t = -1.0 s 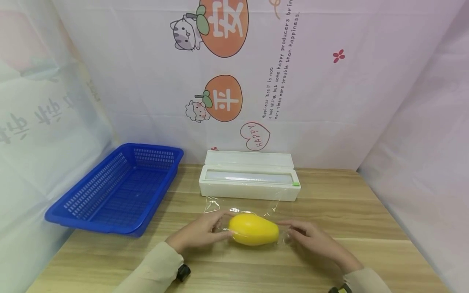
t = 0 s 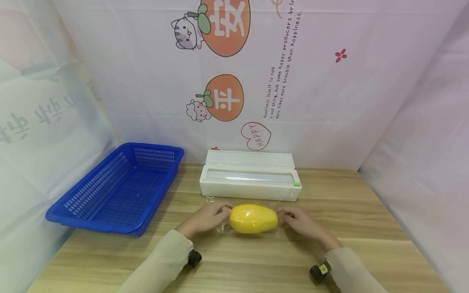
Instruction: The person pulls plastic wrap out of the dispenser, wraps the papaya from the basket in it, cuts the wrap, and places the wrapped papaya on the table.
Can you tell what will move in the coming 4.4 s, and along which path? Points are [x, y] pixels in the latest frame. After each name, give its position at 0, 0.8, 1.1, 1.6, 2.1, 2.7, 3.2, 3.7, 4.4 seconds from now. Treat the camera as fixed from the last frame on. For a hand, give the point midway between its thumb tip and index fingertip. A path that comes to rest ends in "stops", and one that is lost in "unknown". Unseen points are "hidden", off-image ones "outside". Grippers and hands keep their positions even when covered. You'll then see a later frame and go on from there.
yellow papaya: [254, 219] [254, 217] [254, 216] [254, 216] [254, 215] [254, 222] [255, 220] [254, 215] [255, 209]
left hand: [238, 209] [242, 209] [241, 208] [246, 211] [246, 218] [246, 221] [247, 216] [246, 212] [244, 204]
right hand: [282, 215] [282, 214] [291, 210] [278, 212] [268, 217] [269, 222] [270, 218] [270, 211] [271, 204]

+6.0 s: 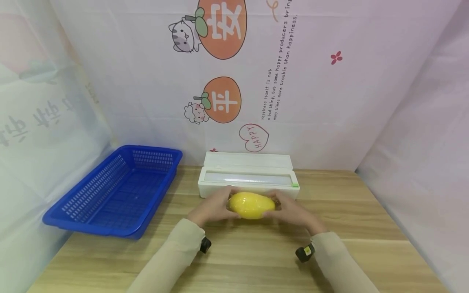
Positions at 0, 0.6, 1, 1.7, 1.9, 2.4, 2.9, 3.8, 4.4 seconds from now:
right hand: [267, 206] [268, 205] [268, 203] [271, 203] [273, 203] [283, 196] [276, 204] [296, 185] [295, 181]

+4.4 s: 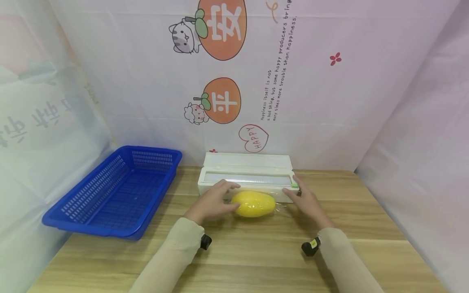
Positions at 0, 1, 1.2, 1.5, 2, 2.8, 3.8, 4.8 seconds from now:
clear plastic wrap sheet: [248, 203] [238, 202] stops
left hand: [245, 196] [296, 186] [299, 185] [302, 187] [296, 186] [289, 186] [283, 185] [273, 184]

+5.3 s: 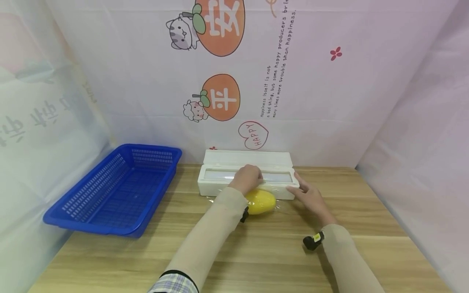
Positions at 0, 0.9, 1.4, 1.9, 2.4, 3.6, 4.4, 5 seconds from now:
left hand: [267, 182] [256, 182] [252, 181] [244, 181] [239, 180] [229, 180] [225, 180] [217, 180]

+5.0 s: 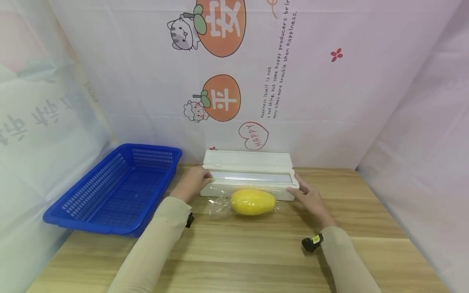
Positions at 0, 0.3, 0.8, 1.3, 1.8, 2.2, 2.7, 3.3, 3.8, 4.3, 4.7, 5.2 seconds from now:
left hand: [217, 180] [213, 180] [212, 179] [211, 179] [209, 179] [206, 179] [206, 179] [212, 181] [232, 193] [246, 204] [246, 203] [245, 209]

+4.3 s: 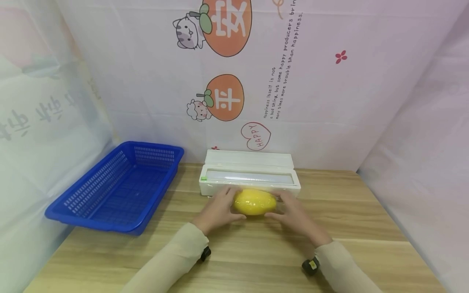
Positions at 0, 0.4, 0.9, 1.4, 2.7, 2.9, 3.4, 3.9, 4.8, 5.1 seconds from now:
yellow papaya: [255, 202] [255, 203] [253, 208] [254, 210] [254, 225] [255, 226] [256, 223] stops
clear plastic wrap sheet: [251, 201] [251, 202] [250, 207] [252, 208] [253, 224] [254, 225] [255, 223] stops
left hand: [248, 204] [247, 203] [246, 209] [247, 213] [246, 222] [245, 223] [244, 217] [244, 208] [250, 215] [251, 217]
right hand: [272, 203] [271, 204] [270, 211] [271, 211] [276, 225] [276, 226] [278, 222] [276, 214] [268, 215] [269, 220]

